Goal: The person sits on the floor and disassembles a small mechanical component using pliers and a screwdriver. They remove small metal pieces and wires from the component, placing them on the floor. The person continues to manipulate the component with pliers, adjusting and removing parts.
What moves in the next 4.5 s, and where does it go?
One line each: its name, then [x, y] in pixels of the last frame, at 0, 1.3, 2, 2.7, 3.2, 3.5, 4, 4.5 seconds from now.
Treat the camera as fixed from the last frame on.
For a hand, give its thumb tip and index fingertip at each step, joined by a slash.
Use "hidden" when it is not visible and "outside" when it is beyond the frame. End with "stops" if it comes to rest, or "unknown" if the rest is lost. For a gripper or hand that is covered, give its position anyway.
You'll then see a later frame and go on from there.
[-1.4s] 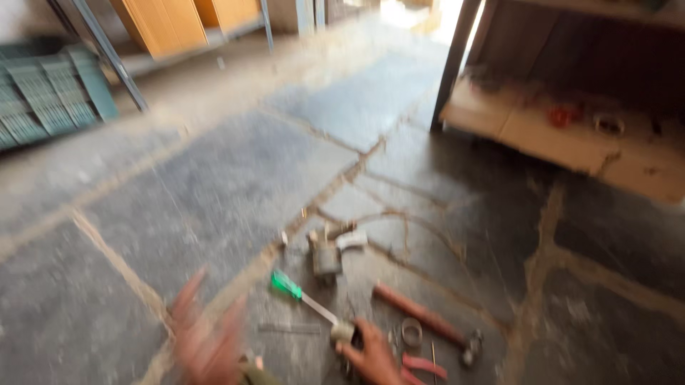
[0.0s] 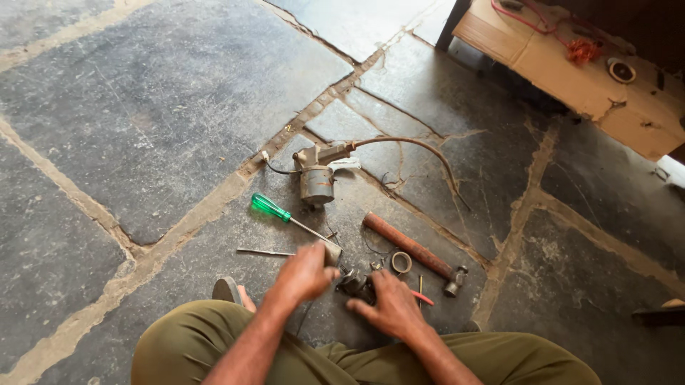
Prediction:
ball-peen hammer with wooden handle: [415, 251] [415, 251] [415, 251] [411, 256] [448, 258] [431, 266] [490, 289] [452, 236]
dark motor armature with shaft: [362, 288] [352, 267] [367, 255] hidden hidden hidden hidden hidden
metal end cap with bearing: [349, 282] [341, 244] [366, 246] [357, 228] [350, 224] [350, 222] [359, 226] [348, 220]
left hand: [338, 275]/[326, 258] [352, 239]/[351, 242] [379, 275]/[374, 230] [376, 250]/[361, 213] [370, 244]/[352, 207] [362, 244]/[348, 206] [374, 247]/[357, 210] [367, 237]/[347, 205]
right hand: [354, 304]/[373, 281] [345, 275]/[348, 278] [367, 272]/[367, 254] [431, 243]/[430, 256] [447, 264]/[479, 225] [420, 295]/[457, 253] [413, 296]/[441, 255] [442, 272]/[475, 231]

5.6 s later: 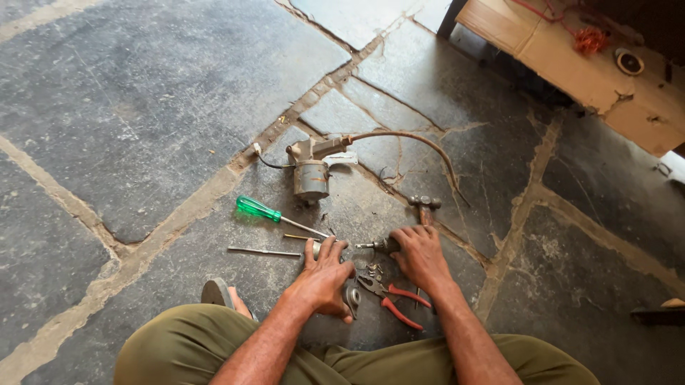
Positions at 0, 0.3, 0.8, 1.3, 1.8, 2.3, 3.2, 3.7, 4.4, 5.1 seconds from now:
ball-peen hammer with wooden handle: [429, 241] [429, 241] [429, 241] [429, 241] [429, 241] [429, 241] [443, 245] [438, 235] [440, 253] [440, 253]
dark motor armature with shaft: [385, 246] [399, 231] [396, 261] [392, 268] [388, 265] [356, 224] [329, 190] [328, 223] [341, 264] [357, 257]
metal end cap with bearing: [351, 296] [336, 312] stops
left hand: [345, 324]/[345, 276] [375, 293]/[362, 260] [383, 269]/[394, 249] [380, 275]/[388, 256] [380, 273]/[380, 254] [354, 231]/[350, 220] [334, 198]/[329, 189] [335, 232]/[323, 213] [345, 274]/[337, 252] [359, 271]/[350, 251]
right hand: [394, 256]/[391, 234] [400, 243]/[411, 227] [416, 275]/[392, 271] [411, 283]/[382, 282] [407, 282]/[379, 282] [366, 258]/[360, 251] [460, 293]/[464, 281] [464, 285]/[462, 277] [382, 295]/[396, 293] [377, 312]/[393, 302]

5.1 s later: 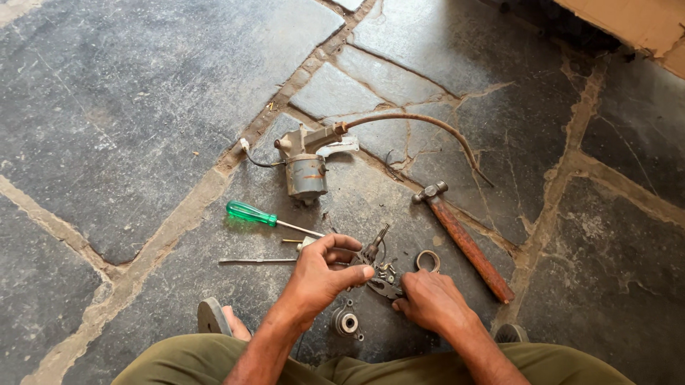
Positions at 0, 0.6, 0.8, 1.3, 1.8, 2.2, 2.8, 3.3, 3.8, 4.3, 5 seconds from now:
ball-peen hammer with wooden handle: [463, 241] [463, 241] [453, 229] [439, 221] [402, 243] [414, 246] [413, 239] [417, 231] [442, 234] [442, 262] [430, 252]
dark motor armature with shaft: [367, 255] [364, 250] [360, 241] [359, 225] [361, 227] [361, 226] [360, 225] [360, 226] [368, 207] [336, 199] [333, 191]
left hand: [369, 272]/[359, 248] [361, 255]/[358, 245] [371, 249]/[358, 230] [360, 238]/[355, 216] [362, 239]/[354, 228] [363, 237]/[355, 228] [363, 234]/[354, 227] [363, 233]/[353, 226] [369, 214]/[360, 205] [323, 203]/[341, 195] [313, 189]/[346, 186]
right hand: [395, 307]/[412, 295] [405, 278]/[425, 275] [442, 241]/[466, 222] [432, 230]/[447, 218] [401, 257]/[414, 225] [410, 249]/[425, 223] [407, 252]/[425, 223] [409, 253]/[428, 218] [432, 243]/[452, 213] [430, 252]/[435, 241] [366, 254]/[357, 240]

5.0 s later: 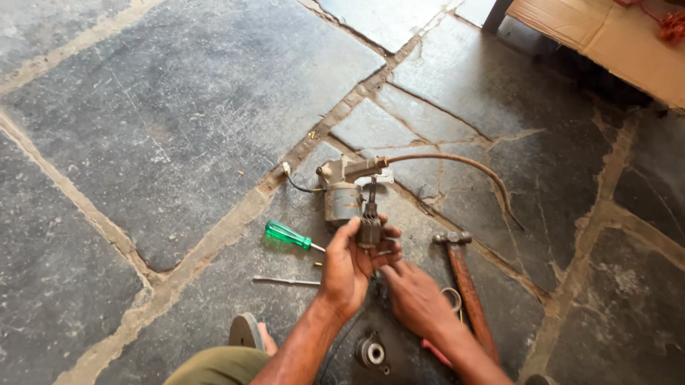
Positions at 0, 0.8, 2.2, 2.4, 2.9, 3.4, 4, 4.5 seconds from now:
green-handled screwdriver: [310, 244] [316, 242] [427, 278] [431, 276] [533, 303] [534, 286] [514, 285] [512, 285]
dark motor armature with shaft: [370, 222] [400, 241] [405, 248] [402, 250] [362, 231] [364, 237] [368, 240] [377, 237]
left hand: [351, 218]/[383, 218] [405, 259]/[397, 238] [401, 250]/[410, 239] [400, 251]/[409, 237] [350, 223]/[370, 214] [350, 226]/[381, 222] [353, 226]/[381, 223] [377, 240]/[385, 220]
right hand: [392, 286]/[385, 271] [378, 285]/[379, 277] [465, 274]/[464, 263] [446, 270]/[443, 262] [569, 260]/[547, 255] [534, 264]/[526, 263] [516, 271]/[507, 268] [515, 269]/[509, 267]

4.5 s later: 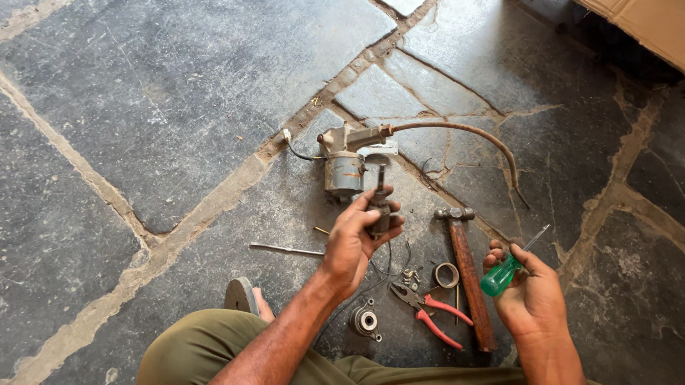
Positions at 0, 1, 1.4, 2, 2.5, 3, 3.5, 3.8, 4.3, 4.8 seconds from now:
green-handled screwdriver: [515, 261] [513, 260] [467, 241] [412, 273] [416, 276] [415, 275] [414, 253] [407, 275] [409, 275] [412, 280]
dark motor armature with shaft: [378, 209] [386, 218] [375, 210] [353, 200] [357, 197] [360, 196] [366, 213] [349, 200] [353, 197] [361, 199]
left hand: [378, 211]/[388, 191] [417, 242]/[387, 209] [379, 195]/[392, 197] [337, 176]/[366, 179] [352, 182]/[369, 178] [354, 184]/[371, 182] [355, 193]/[378, 199] [336, 179]/[360, 180] [344, 180]/[363, 180] [358, 188]/[372, 184]
right hand: [517, 247]/[511, 245] [514, 247]/[512, 240] [456, 262]/[470, 228] [418, 306]/[414, 259] [421, 301]/[418, 265] [418, 304]/[416, 268] [412, 281]/[417, 241] [414, 305]/[413, 268] [414, 301]/[411, 267] [412, 299]/[408, 271]

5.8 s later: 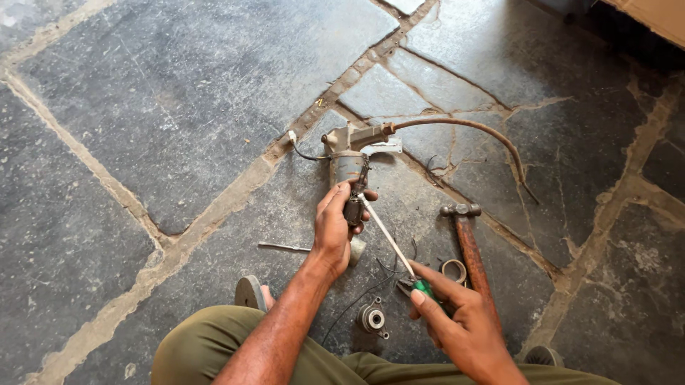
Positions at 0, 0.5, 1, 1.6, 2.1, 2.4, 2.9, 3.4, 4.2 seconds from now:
green-handled screwdriver: [412, 275] [417, 276] [405, 242] [400, 270] stops
red-handled pliers: [417, 295] [417, 295] [417, 295] [417, 295] [417, 295] [417, 295] [431, 306] [432, 285] [432, 261]
dark motor armature with shaft: [355, 201] [364, 200] [378, 239] [388, 216] [413, 241] [410, 236] [376, 204] [388, 198] [394, 214]
left hand: [344, 184]/[360, 182] [356, 187]/[372, 185] [364, 208]/[386, 222] [382, 222]/[397, 195] [401, 258]/[422, 220] [409, 259]/[416, 216] [374, 211]/[381, 183] [392, 215]/[386, 177] [395, 231]/[408, 195]
right hand: [413, 293]/[410, 263] [416, 289]/[411, 269] [402, 260]/[406, 233] [420, 256]/[430, 230] [431, 251]/[426, 235] [433, 250]/[431, 235] [426, 328]/[439, 286] [433, 294]/[443, 278] [421, 271]/[428, 242]

